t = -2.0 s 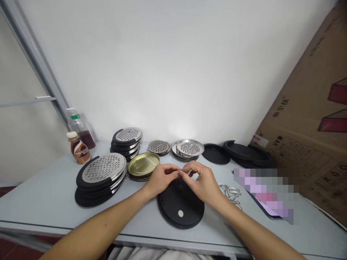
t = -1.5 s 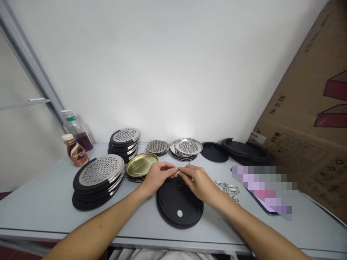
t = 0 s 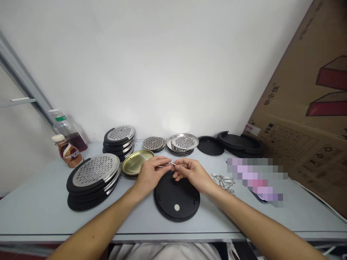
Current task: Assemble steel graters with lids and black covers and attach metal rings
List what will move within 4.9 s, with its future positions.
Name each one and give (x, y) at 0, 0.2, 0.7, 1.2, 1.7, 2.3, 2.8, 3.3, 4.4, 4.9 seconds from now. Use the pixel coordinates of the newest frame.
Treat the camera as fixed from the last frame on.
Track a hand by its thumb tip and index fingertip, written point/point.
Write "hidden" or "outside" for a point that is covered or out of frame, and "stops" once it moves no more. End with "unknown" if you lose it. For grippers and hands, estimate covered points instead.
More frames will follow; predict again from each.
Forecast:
small metal ring: (171, 165) (170, 167) (171, 167) (173, 169) (173, 168) (172, 169) (172, 172) (172, 171) (174, 171) (172, 167)
left hand: (171, 166)/(173, 161) (170, 167)/(172, 162) (171, 170)/(171, 166) (173, 171)/(173, 170) (172, 169)/(173, 166) (171, 170)/(173, 168) (172, 170)/(172, 169) (171, 171)/(173, 170) (176, 175)/(176, 169) (171, 166)/(172, 162)
right hand: (174, 166)/(173, 165) (174, 167)/(172, 167) (174, 166)/(174, 165) (174, 168)/(171, 166) (176, 167)/(174, 169) (173, 170)/(174, 176) (175, 172)/(174, 177) (176, 172)/(177, 178) (176, 171)/(180, 180) (175, 167)/(177, 174)

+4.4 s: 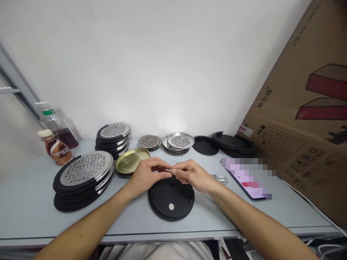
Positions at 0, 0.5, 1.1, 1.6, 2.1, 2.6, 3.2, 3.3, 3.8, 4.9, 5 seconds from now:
assembled steel grater with black cover: (171, 196) (171, 196) (171, 196) (171, 196) (171, 196) (171, 196) (171, 196) (171, 196) (176, 193) (105, 152) (95, 158)
small metal ring: (169, 170) (168, 166) (169, 166) (172, 168) (171, 168) (171, 168) (171, 169) (173, 169) (181, 165) hidden hidden
left hand: (171, 174)/(172, 168) (167, 165)/(168, 161) (166, 166)/(168, 165) (167, 168)/(171, 169) (166, 168)/(171, 168) (168, 177)/(172, 169) (167, 177)/(173, 171) (167, 177)/(174, 170) (173, 193)/(177, 167) (90, 142)/(93, 139) (80, 149)/(83, 145)
right hand: (172, 170)/(175, 180) (170, 166)/(173, 173) (172, 167)/(170, 165) (180, 171)/(174, 169) (179, 170)/(171, 169) (178, 171)/(171, 171) (178, 172)/(172, 174) (179, 172)/(175, 174) (185, 166)/(181, 162) (185, 160)/(181, 162) (184, 161)/(181, 164)

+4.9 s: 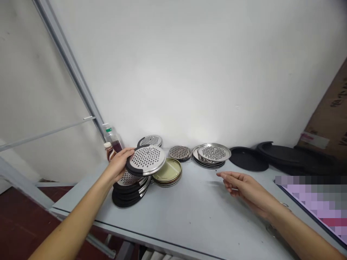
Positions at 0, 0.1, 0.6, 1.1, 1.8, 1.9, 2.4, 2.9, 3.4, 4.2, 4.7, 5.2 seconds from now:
assembled steel grater with black cover: (146, 160) (139, 164) (131, 168) (138, 167) stops
gold metal lid: (168, 170) (168, 170) (168, 170) (169, 167) (167, 166) (167, 166) (209, 190) (214, 205) (213, 209) (215, 209) (213, 204) (213, 204)
left hand: (136, 151)/(137, 149) (129, 156)/(131, 154) (115, 162)/(117, 162) (176, 176)/(176, 175) (173, 174)/(178, 171) (173, 171)/(178, 166) (211, 207)/(226, 207) (214, 216)/(217, 193) (213, 217)/(219, 200) (214, 216)/(219, 203) (192, 157)/(180, 145) (189, 155)/(179, 144)
right hand: (221, 173)/(217, 175) (220, 174)/(216, 177) (219, 177)/(215, 179) (219, 181)/(215, 181) (217, 186)/(212, 182) (217, 186)/(212, 181) (229, 174)/(220, 169) (220, 185)/(213, 183) (217, 185)/(210, 184) (219, 184)/(212, 183) stops

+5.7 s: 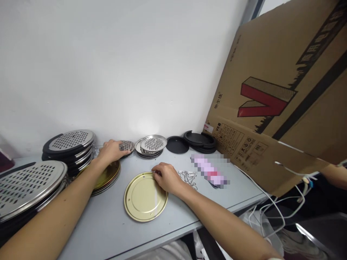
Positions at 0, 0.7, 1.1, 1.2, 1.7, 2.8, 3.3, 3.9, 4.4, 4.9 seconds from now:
small steel grater disc: (123, 147) (123, 147) (134, 159) (135, 169) (148, 207) (148, 194) (147, 195) (147, 199) (143, 200) (141, 199)
left hand: (131, 151)/(122, 144) (131, 151)/(122, 146) (139, 169)/(134, 158) (138, 181)/(136, 167) (145, 235)/(153, 204) (148, 221)/(152, 193) (141, 234)/(153, 191) (138, 237)/(151, 198) (133, 182)/(140, 180) (129, 182)/(138, 182)
right hand: (155, 173)/(151, 173) (156, 172)/(152, 170) (164, 167)/(158, 165) (165, 168)/(160, 168) (162, 172)/(159, 174) (159, 169)/(160, 179) (159, 176)/(157, 175) (160, 178)/(155, 176) (158, 177)/(153, 173) (157, 178)/(150, 175)

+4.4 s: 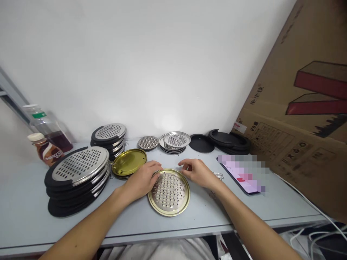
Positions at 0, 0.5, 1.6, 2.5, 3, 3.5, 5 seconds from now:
perforated steel lid: (177, 139) (177, 139) (177, 139) (182, 134) (169, 190) (170, 190) (167, 188)
left hand: (160, 173)/(166, 172) (155, 173)/(163, 174) (156, 168)/(159, 166) (151, 208)/(153, 157) (158, 223)/(155, 169) (158, 223)/(157, 176) (153, 205)/(157, 177)
right hand: (183, 172)/(178, 167) (181, 173)/(174, 169) (187, 155)/(182, 151) (195, 139)/(196, 136) (174, 169)/(169, 168) (185, 199)/(178, 173) (195, 137)/(192, 134)

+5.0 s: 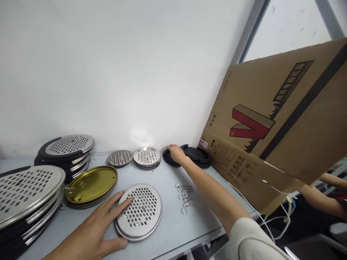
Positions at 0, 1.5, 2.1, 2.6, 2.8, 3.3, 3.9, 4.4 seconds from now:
perforated steel lid: (139, 211) (135, 208) (136, 205) (135, 211) (139, 210) (139, 215) (143, 215) (154, 174)
black round cover: (175, 157) (170, 188) (153, 203) (148, 213) (149, 213) (149, 215) (148, 217) (147, 196)
left hand: (120, 238)/(129, 199) (125, 245)/(127, 196) (126, 240)/(129, 196) (125, 243)/(132, 200) (130, 242)/(135, 200) (122, 231)/(126, 191) (126, 237)/(132, 193) (122, 238)/(128, 186)
right hand: (169, 152)/(167, 149) (164, 170)/(162, 169) (165, 226)/(156, 176) (156, 240)/(161, 187) (156, 239)/(161, 187) (162, 245)/(163, 187) (157, 258)/(160, 190) (161, 203)/(158, 207)

